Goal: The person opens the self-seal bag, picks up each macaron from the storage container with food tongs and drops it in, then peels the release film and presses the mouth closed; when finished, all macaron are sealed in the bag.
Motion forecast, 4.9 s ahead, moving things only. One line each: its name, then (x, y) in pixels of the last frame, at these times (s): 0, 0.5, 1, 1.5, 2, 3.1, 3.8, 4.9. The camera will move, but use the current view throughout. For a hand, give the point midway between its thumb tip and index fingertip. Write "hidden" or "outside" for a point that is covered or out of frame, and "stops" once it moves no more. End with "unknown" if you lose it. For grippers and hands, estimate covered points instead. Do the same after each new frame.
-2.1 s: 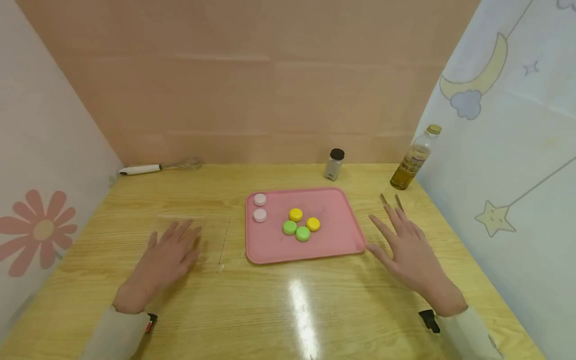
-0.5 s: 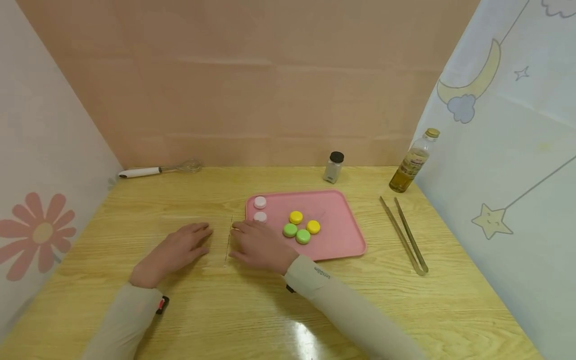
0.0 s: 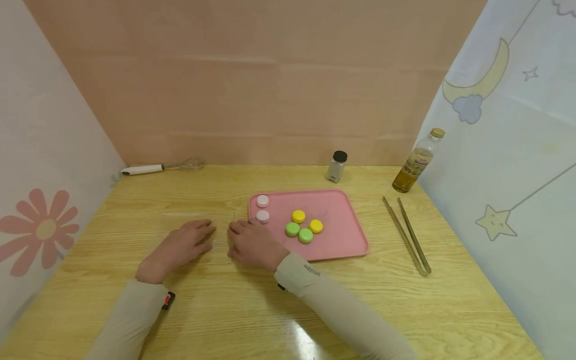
left hand: (215, 238) (212, 239) (208, 236) (200, 232) (197, 232) (195, 228) stops
right hand: (229, 244) (230, 245) (231, 246) (231, 246) (232, 248) (246, 237) (328, 229) (434, 255)

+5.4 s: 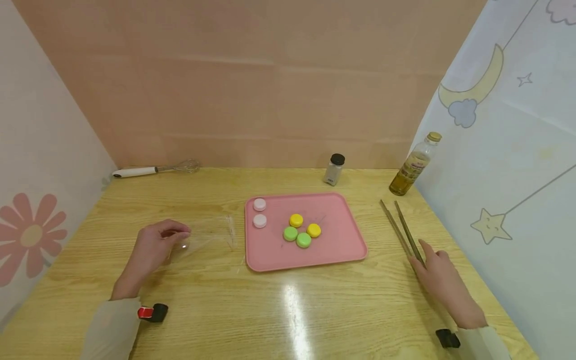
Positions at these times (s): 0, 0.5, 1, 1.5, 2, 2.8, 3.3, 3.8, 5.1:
metal food tongs: (405, 240) (405, 239) (405, 237) (410, 235) (406, 235) (377, 254) (363, 251) (357, 247) (352, 245)
right hand: (425, 251) (415, 243) (419, 243) (427, 245) (424, 244) (395, 266) (380, 261) (371, 256) (367, 253)

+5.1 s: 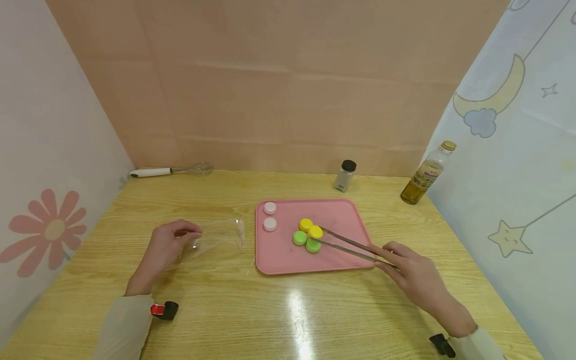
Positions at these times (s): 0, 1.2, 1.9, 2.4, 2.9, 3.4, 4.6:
metal food tongs: (362, 251) (290, 239) (260, 239) (244, 239) (235, 238) (235, 237) (256, 238)
yellow macaron: (315, 232) (245, 233) (217, 238) (199, 242) hidden hidden (192, 244)
right hand: (377, 260) (303, 247) (272, 243) (253, 241) (244, 241) (244, 242) (272, 242)

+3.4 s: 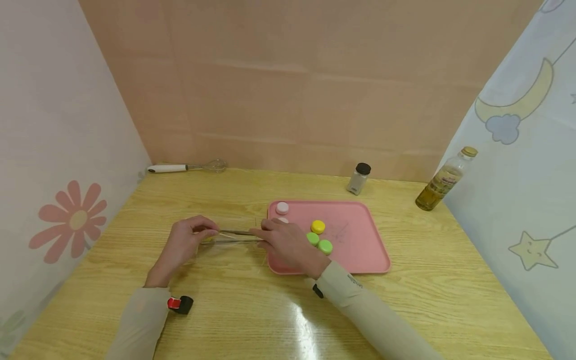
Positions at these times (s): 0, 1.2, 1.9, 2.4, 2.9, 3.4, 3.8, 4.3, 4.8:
metal food tongs: (248, 236) (269, 238) (303, 238) (329, 246) (360, 256) (380, 262) (377, 265) (366, 261) (365, 260)
right hand: (256, 241) (284, 242) (322, 246) (346, 254) (382, 265) (400, 271) (397, 273) (388, 271) (386, 272)

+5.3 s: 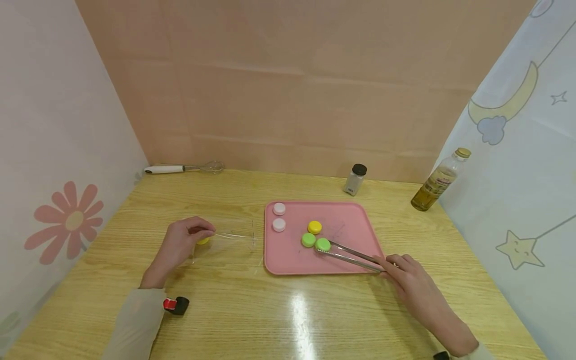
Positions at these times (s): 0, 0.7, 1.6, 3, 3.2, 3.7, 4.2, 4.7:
metal food tongs: (363, 259) (351, 256) (302, 239) (248, 241) (244, 242) (239, 241) (236, 242) (241, 242)
green macaron: (323, 245) (308, 243) (256, 234) (204, 247) (200, 248) stops
right hand: (384, 270) (370, 264) (316, 246) (262, 243) (258, 243) stops

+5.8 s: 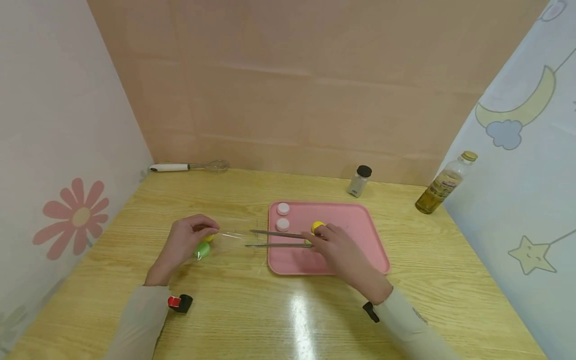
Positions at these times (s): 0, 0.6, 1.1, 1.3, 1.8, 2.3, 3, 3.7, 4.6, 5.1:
metal food tongs: (291, 240) (326, 253) (357, 260) (363, 260) (360, 259) (351, 255) (351, 254) (323, 248) (284, 238) (273, 236)
green macaron: (309, 242) (309, 242) (309, 242) (309, 242) (309, 242) (312, 240) (309, 240) (280, 237) (241, 234) (230, 232)
right hand: (311, 247) (351, 261) (379, 269) (385, 270) (379, 269) (369, 265) (369, 264) (339, 256) (296, 244) (282, 241)

